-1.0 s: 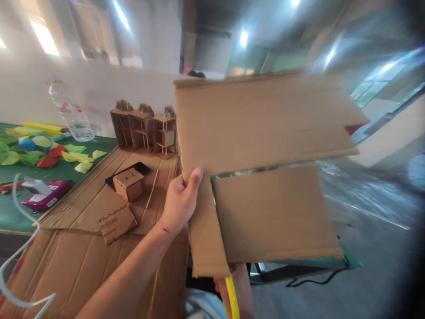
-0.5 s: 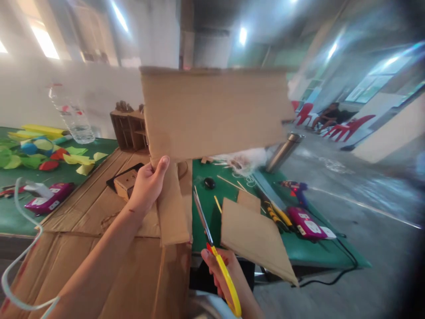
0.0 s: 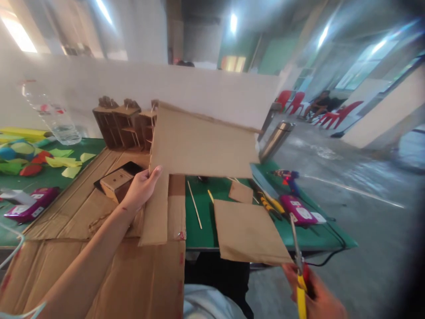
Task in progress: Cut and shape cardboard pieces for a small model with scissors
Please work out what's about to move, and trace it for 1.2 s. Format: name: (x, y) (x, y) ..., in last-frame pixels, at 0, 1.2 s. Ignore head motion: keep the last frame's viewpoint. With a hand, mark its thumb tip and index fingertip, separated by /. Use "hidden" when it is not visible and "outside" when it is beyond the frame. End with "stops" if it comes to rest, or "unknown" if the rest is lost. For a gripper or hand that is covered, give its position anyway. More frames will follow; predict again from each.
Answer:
large L-shaped cardboard sheet: (196, 151) (187, 170)
plain rectangular cardboard piece: (249, 232) (227, 214)
left hand: (165, 167)/(157, 181) (202, 209)/(206, 201)

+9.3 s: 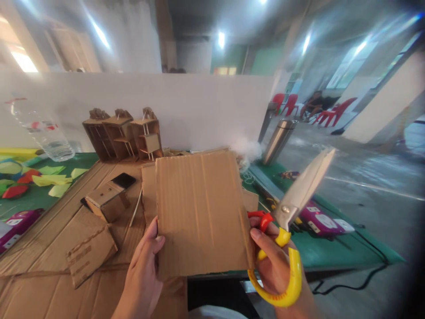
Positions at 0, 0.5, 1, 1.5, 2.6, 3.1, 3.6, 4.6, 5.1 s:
scissors with yellow and red handles: (284, 217) (280, 218) (283, 217) (285, 218) (279, 218) (277, 219) (274, 219) (266, 220) (264, 224)
right hand: (250, 227)/(247, 225) (243, 231)/(245, 225) (249, 230)/(247, 227) (247, 230)/(247, 228) (241, 233)/(243, 226) (239, 232)/(242, 228) (235, 232)/(243, 228) (233, 229)/(241, 225) (231, 232)/(242, 227)

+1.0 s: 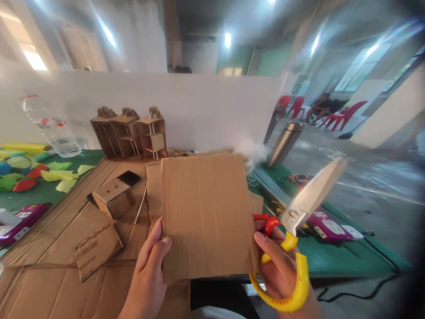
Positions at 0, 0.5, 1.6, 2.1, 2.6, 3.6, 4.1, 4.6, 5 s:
scissors with yellow and red handles: (292, 220) (293, 221) (287, 221) (285, 222) (283, 222) (274, 223) (271, 226) (269, 226) (268, 227)
right hand: (256, 231)/(253, 229) (254, 232)/(254, 230) (248, 234)/(249, 228) (246, 233)/(248, 229) (242, 233)/(249, 229) (239, 230)/(247, 226) stops

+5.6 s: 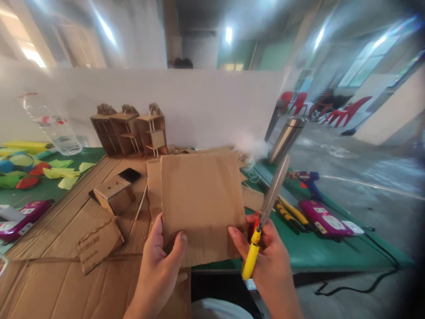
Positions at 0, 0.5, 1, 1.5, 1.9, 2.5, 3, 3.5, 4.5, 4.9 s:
scissors with yellow and red handles: (260, 225) (260, 227) (254, 229) (253, 228) (251, 226) (249, 224) (245, 225) (243, 224) stops
left hand: (183, 226)/(175, 211) (181, 227)/(174, 212) (187, 229)/(170, 213) (187, 228)/(169, 213) (188, 228)/(170, 213) (190, 229)/(174, 215) (193, 228)/(174, 214) (192, 227)/(175, 215) (195, 233)/(176, 217) (195, 230)/(175, 218)
right hand: (230, 228)/(244, 223) (230, 229)/(244, 223) (226, 232)/(243, 225) (226, 230)/(242, 224) (225, 227)/(242, 222) (224, 226)/(241, 223) (220, 228)/(239, 224) (220, 228)/(239, 225) (215, 233)/(239, 222) (216, 232)/(239, 224)

